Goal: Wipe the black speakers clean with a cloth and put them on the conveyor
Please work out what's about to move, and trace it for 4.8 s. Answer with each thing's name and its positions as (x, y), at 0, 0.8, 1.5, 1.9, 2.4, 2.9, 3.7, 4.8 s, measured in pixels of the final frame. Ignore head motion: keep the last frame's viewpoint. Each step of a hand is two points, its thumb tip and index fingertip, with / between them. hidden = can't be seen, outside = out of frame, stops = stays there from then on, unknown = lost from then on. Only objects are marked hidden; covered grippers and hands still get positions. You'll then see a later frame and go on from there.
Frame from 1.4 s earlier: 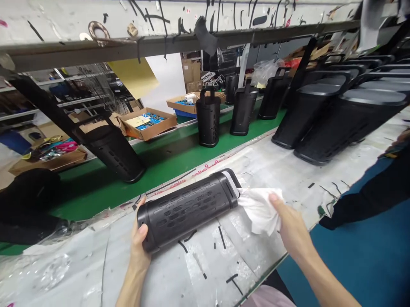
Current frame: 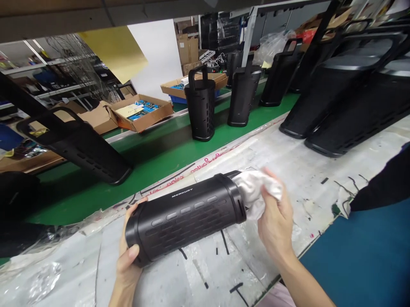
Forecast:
white wiping cloth: (243, 186) (243, 186) (243, 187) (242, 185) (242, 185) (242, 185) (241, 184) (270, 184)
left hand: (137, 240)/(136, 205) (138, 241)/(136, 205) (138, 241)/(136, 206) (139, 241)/(137, 206) (139, 242)/(137, 207) (139, 242)/(136, 206) (138, 242)/(136, 206) (109, 236)/(137, 207)

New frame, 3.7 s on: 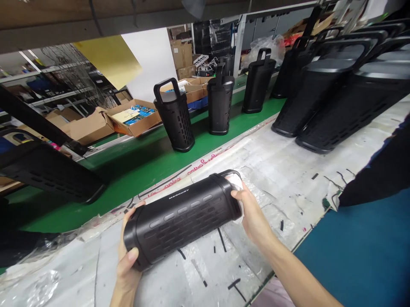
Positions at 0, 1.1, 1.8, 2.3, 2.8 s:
black Merkury speaker: (183, 218) (189, 217) (179, 212) (179, 212) (177, 209)
white wiping cloth: (235, 182) (260, 181) (180, 210) (238, 178) (238, 171)
left hand: (137, 243)/(134, 209) (109, 238)/(136, 210) (118, 227)/(124, 205) (119, 221)/(126, 204) (77, 229)/(109, 212)
right hand: (230, 188)/(223, 177) (256, 183)/(256, 195) (170, 245)/(148, 221) (231, 162)/(229, 176) (233, 156)/(232, 166)

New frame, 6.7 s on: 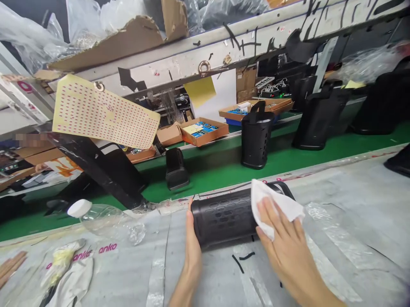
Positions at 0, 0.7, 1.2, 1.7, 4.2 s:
black Merkury speaker: hidden (241, 213) (251, 224) (242, 230) (256, 222)
white wiping cloth: (274, 206) (299, 191) (290, 201) (278, 212) (313, 195)
right hand: (260, 226)/(260, 202) (295, 177)/(294, 192) unknown

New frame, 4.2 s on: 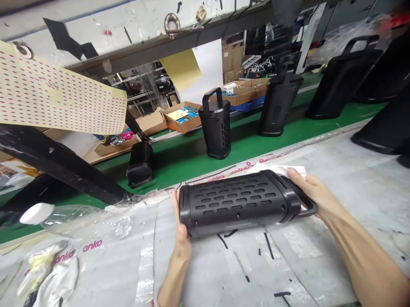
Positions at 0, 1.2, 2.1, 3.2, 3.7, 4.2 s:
black Merkury speaker: (238, 203) hidden (223, 212) (230, 212) (229, 212) (222, 212)
white wiping cloth: (290, 172) (215, 211) (288, 189) (301, 215) (301, 216) hidden
right hand: (287, 169)/(288, 183) (201, 237)/(192, 212) (284, 214)/(283, 189) (291, 208)/(273, 207) (289, 211)/(277, 215) unknown

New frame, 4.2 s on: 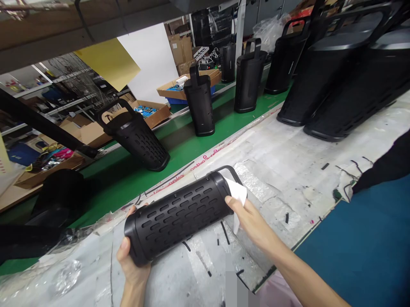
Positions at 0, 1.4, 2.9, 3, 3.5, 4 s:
black Merkury speaker: (180, 216) (184, 214) (191, 214) (189, 214) (186, 216) (188, 212)
white wiping cloth: hidden (244, 184) (247, 162) (238, 163) (187, 204) (246, 162)
left hand: (126, 232)/(131, 210) (125, 232)/(135, 209) (108, 247)/(142, 207) (121, 239)/(135, 208) (128, 234)/(141, 210) (126, 232)/(143, 209)

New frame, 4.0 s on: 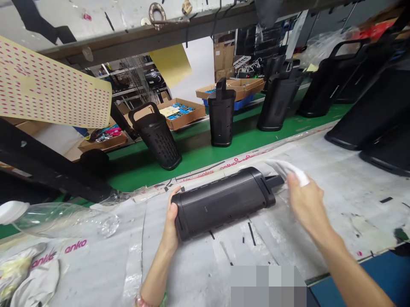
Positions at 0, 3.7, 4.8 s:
black Merkury speaker: (222, 202) (236, 190) (237, 186)
white wiping cloth: (290, 171) (288, 159) (302, 160)
left hand: (172, 201)/(179, 189) (171, 191)/(200, 196) (185, 222)/(170, 185)
right hand: (287, 178)/(280, 172) (294, 157)/(290, 164) (300, 158)/(281, 160)

